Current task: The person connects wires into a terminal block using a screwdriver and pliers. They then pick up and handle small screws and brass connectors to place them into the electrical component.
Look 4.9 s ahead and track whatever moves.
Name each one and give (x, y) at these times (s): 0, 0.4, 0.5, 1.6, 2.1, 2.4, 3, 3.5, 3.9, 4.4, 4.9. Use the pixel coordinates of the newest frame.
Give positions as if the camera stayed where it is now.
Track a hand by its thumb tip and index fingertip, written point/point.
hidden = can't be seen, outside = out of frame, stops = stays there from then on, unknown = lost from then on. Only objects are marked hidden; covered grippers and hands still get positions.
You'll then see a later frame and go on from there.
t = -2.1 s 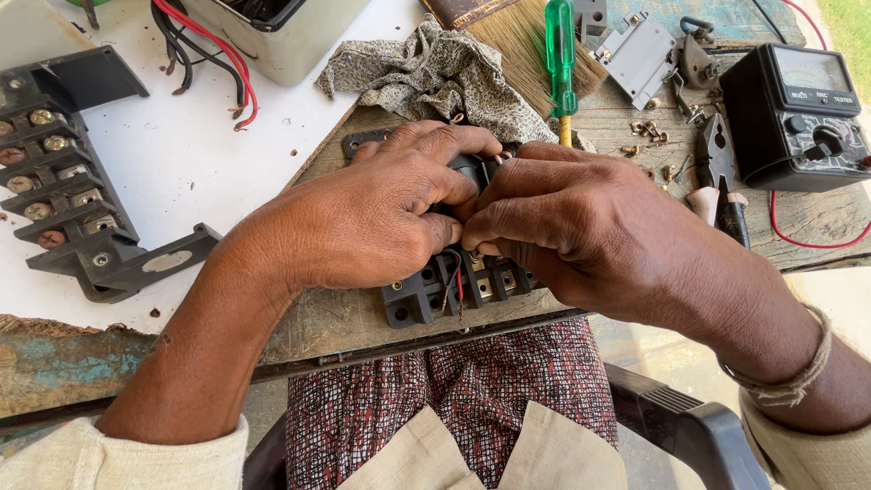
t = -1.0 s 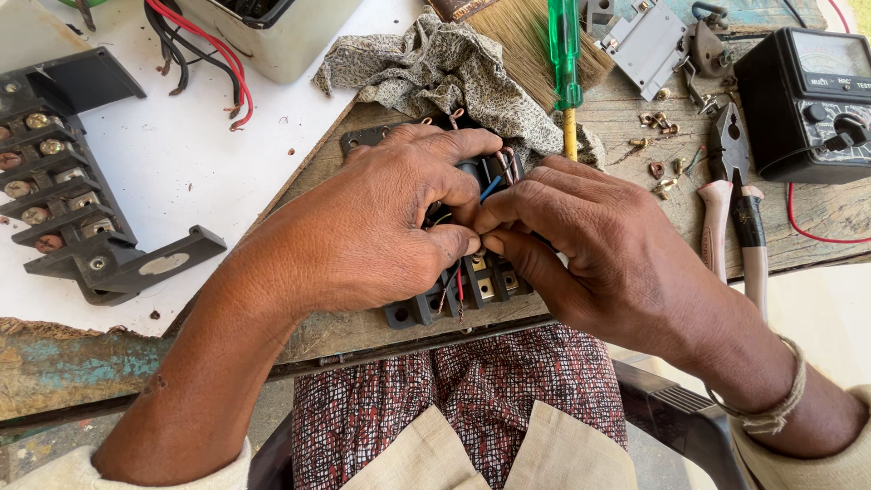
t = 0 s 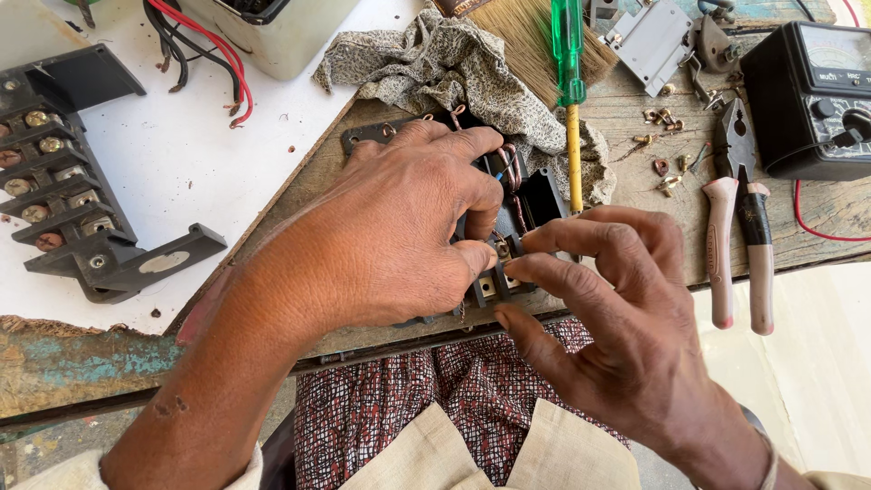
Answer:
green-handled screwdriver: (572, 98) (572, 98) (572, 98) (572, 98) (572, 98) (591, 102) outside hidden hidden hidden hidden
black component with coils and terminals: (504, 218) (502, 221) (501, 219) (500, 208) (494, 207) (493, 209) (488, 207) stops
left hand: (476, 265)/(463, 257) (476, 256)/(483, 253) (477, 255)/(482, 253) (468, 253)/(477, 248) (483, 298)/(472, 263) (488, 330)/(471, 258) (485, 317)/(471, 245) (486, 315)/(474, 243) (484, 320)/(466, 252) stops
right hand: (503, 319)/(518, 266) (500, 313)/(530, 244) (500, 314)/(531, 243) (502, 301)/(527, 237) (601, 73)/(623, 49) (584, 80)/(631, 14) outside (726, 51)/outside (711, 98)/outside (542, 80)/outside unknown

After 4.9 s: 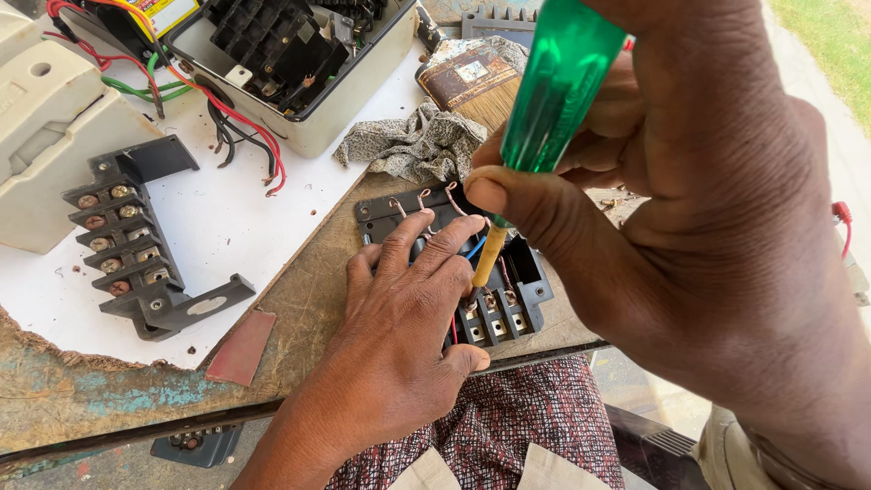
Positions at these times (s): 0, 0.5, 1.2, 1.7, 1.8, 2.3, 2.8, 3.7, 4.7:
green-handled screwdriver: (524, 163) (539, 186) (530, 184) (538, 211) (545, 213) (563, 210) (587, 208) (571, 225) (533, 281)
black component with coils and terminals: (476, 267) (479, 268) (486, 277) (492, 288) (494, 287) (488, 286) (488, 291) (485, 302) (489, 294)
left hand: (478, 365)/(461, 306) (477, 363)/(460, 305) (481, 355)/(466, 252) (483, 352)/(469, 275) (480, 351)/(468, 275) (482, 348)/(469, 270) stops
right hand: (498, 185)/outside (504, 211)/outside (491, 195)/outside (504, 209)/outside (506, 210)/outside (517, 236)/(567, 31) (516, 238)/(576, 42) (505, 236)/(568, 43) (516, 194)/(540, 160)

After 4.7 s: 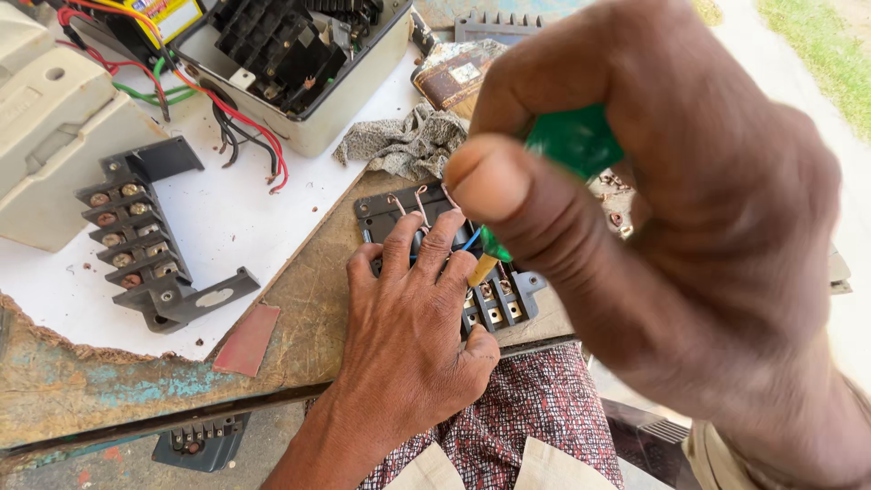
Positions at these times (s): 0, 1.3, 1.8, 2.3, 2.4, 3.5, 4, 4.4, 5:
green-handled screwdriver: (498, 245) hidden (527, 211) (502, 198) (508, 191) (528, 223) (516, 208) (514, 219) (533, 170)
black component with coils and terminals: (479, 286) (484, 313) (473, 263) (466, 259) (464, 260) (473, 257) stops
left hand: (474, 337)/(461, 261) (479, 346)/(474, 266) (474, 345)/(459, 278) (467, 348)/(454, 278) (469, 346)/(455, 281) (475, 349)/(465, 284) stops
right hand: (490, 177)/(513, 148) (458, 75)/(558, 229) outside/(531, 144) (526, 127)/(552, 64) (521, 162)/(547, 14) (511, 225)/(564, 77) (492, 172)/outside (533, 201)/(544, 79) (504, 194)/(525, 64)

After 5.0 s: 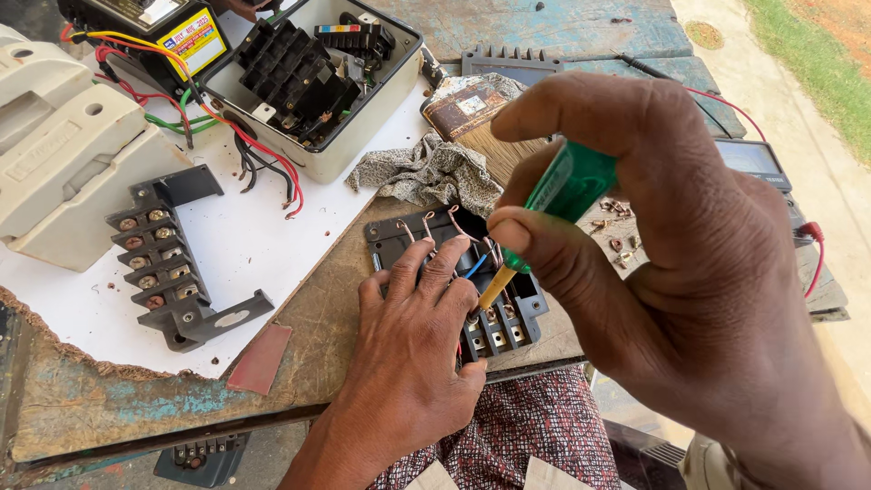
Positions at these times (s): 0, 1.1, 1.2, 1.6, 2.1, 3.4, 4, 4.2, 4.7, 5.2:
green-handled screwdriver: (535, 211) (550, 233) (490, 291) (500, 273) hidden (444, 302) (509, 247) (543, 220) (596, 174) (516, 167)
black component with coils and terminals: (479, 279) (478, 281) (479, 296) (473, 283) (435, 256) (468, 309) (461, 285) (455, 279) (449, 279) (447, 274)
left hand: (475, 367)/(468, 301) (477, 368)/(470, 301) (477, 372)/(472, 295) (473, 368)/(468, 296) (470, 359)/(462, 296) (469, 368)/(461, 301) (497, 372)/(445, 267) (483, 371)/(431, 251) (475, 376)/(440, 253) (483, 370)/(438, 288)
right hand: (509, 231)/(527, 122) (570, 34)/(550, 177) (514, 88)/(565, 199) (596, 74)/(558, 178) (527, 118)/(495, 190) (475, 94)/(525, 207) (564, 7)/(552, 140) outside/(635, 124) (719, 38)/(693, 116) (566, 17)/(556, 79)

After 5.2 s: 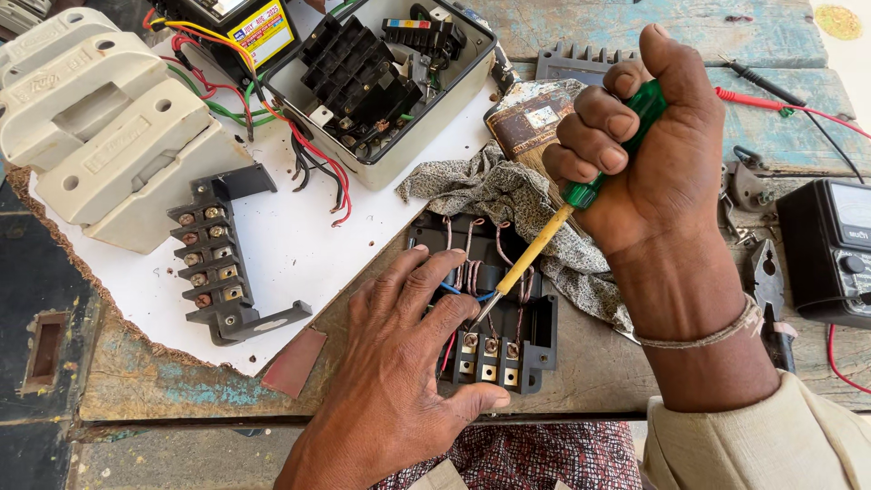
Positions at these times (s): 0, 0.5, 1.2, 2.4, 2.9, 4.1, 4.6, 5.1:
green-handled screwdriver: (577, 196) (550, 176) (610, 195) (608, 390) (592, 302) (595, 373) (545, 373) (530, 334)
black component with coils and terminals: (483, 299) (500, 301) (476, 299) (475, 316) (436, 253) (469, 267) (443, 233) (441, 240)
left hand: (505, 409)/(472, 312) (521, 247)/(511, 203) (429, 303)/(398, 265) (444, 360)/(440, 299) (407, 312)/(374, 242) (512, 353)/(508, 302) (500, 334)/(519, 328) (519, 343)/(499, 323)
right hand: (667, 29)/(641, 102) (620, 8)/(580, 62) (537, 233)/(535, 205) (544, 402)/(567, 277) (535, 300)/(530, 226) (694, 254)/(578, 318) (579, 254)/(517, 320) (542, 256)/(507, 324)

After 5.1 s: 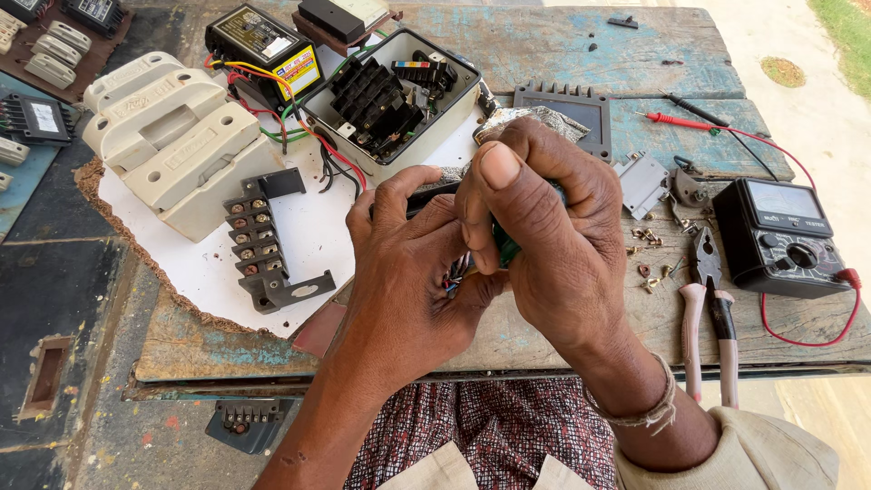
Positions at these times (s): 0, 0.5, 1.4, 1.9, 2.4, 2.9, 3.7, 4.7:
green-handled screwdriver: (506, 248) (474, 235) (496, 267) (499, 262) (492, 258) (484, 245) (487, 243) (479, 246)
pink-handled pliers: (706, 297) (678, 287) (748, 298) (601, 264) (585, 236) (641, 190) (568, 191) (599, 165)
black component with coils and terminals: (442, 204) (450, 226) (476, 217) (475, 219) (467, 235) (464, 221) (505, 258) (458, 217)
left hand: (502, 277)/(486, 261) (491, 272)/(484, 216) (500, 282)/(513, 252) (504, 281)/(511, 258) (504, 278)/(506, 250) (497, 271)/(493, 249) (491, 263)/(500, 240) (484, 265)/(497, 236)
right hand: (503, 160)/(490, 225) (661, 278)/(683, 260) (735, 378)/(713, 324) (644, 336)/(670, 252) (643, 325)/(684, 218) (714, 307)/(783, 181) (666, 295)/(673, 150) (694, 270)/(741, 156)

